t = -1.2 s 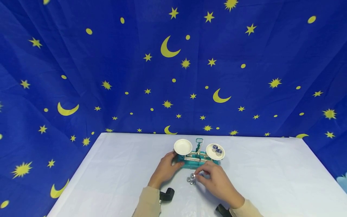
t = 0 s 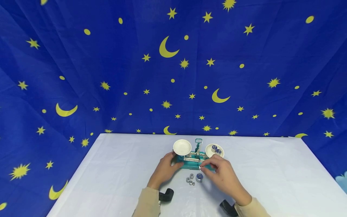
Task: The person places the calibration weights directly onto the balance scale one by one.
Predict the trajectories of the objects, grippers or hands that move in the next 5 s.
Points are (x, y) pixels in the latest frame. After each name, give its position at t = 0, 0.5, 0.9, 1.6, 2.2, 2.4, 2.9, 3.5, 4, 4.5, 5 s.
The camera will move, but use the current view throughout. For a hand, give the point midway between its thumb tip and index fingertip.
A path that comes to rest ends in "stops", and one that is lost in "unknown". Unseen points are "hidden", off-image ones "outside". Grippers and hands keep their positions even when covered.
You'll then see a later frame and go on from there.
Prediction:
small silver calibration weight: (200, 168) (203, 164) (206, 161) (209, 159) (211, 156) (213, 156) stops
right hand: (200, 169) (203, 165) (205, 163) (208, 159) (212, 156) (212, 155) (213, 155) (214, 155) (214, 155) (214, 154) (210, 157)

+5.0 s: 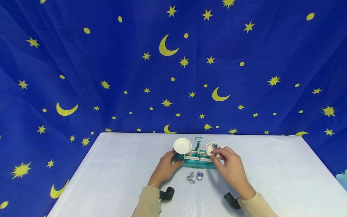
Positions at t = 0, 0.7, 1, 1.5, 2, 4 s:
right hand: (210, 156) (200, 165) (197, 168) (194, 171) (191, 174) (191, 177)

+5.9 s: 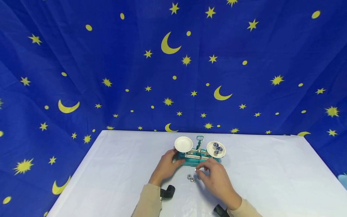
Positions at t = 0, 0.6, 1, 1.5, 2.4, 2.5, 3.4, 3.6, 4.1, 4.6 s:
small silver calibration weight: (196, 169) (198, 166) (199, 164) (200, 162) (203, 154) (204, 153) (207, 150) (208, 149) (211, 148) (212, 148)
right hand: (195, 171) (198, 168) (199, 166) (200, 164) (203, 155) (204, 155) (208, 151) (209, 149) (212, 147) (212, 148)

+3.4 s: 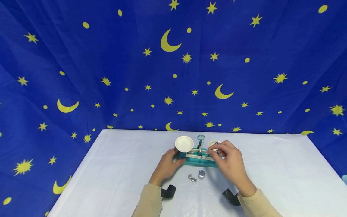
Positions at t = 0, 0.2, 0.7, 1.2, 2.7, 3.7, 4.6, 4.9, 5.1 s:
right hand: (209, 151) (210, 149) (213, 147) (213, 148) (212, 148) (209, 153) (198, 173) stops

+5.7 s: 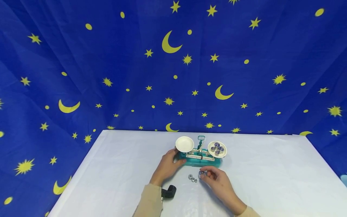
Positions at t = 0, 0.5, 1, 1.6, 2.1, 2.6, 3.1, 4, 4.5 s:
large silver calibration weight: (202, 175) (202, 175) (202, 175) (201, 176) (201, 175) (199, 174) (199, 171) (197, 161) (193, 154)
right hand: (199, 174) (199, 174) (200, 175) (200, 175) (200, 175) (198, 175) (198, 172) (196, 161) (191, 155)

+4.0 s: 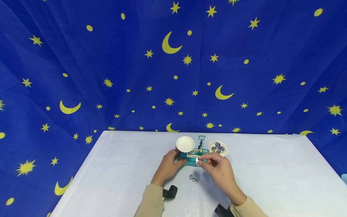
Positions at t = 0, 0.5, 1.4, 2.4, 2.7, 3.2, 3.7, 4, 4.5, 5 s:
large silver calibration weight: (198, 161) (193, 154) (186, 148) (181, 144) stops
right hand: (197, 161) (192, 154) (184, 148) (178, 143) (178, 143) (178, 143) (178, 142) (179, 142) (180, 147) (184, 154)

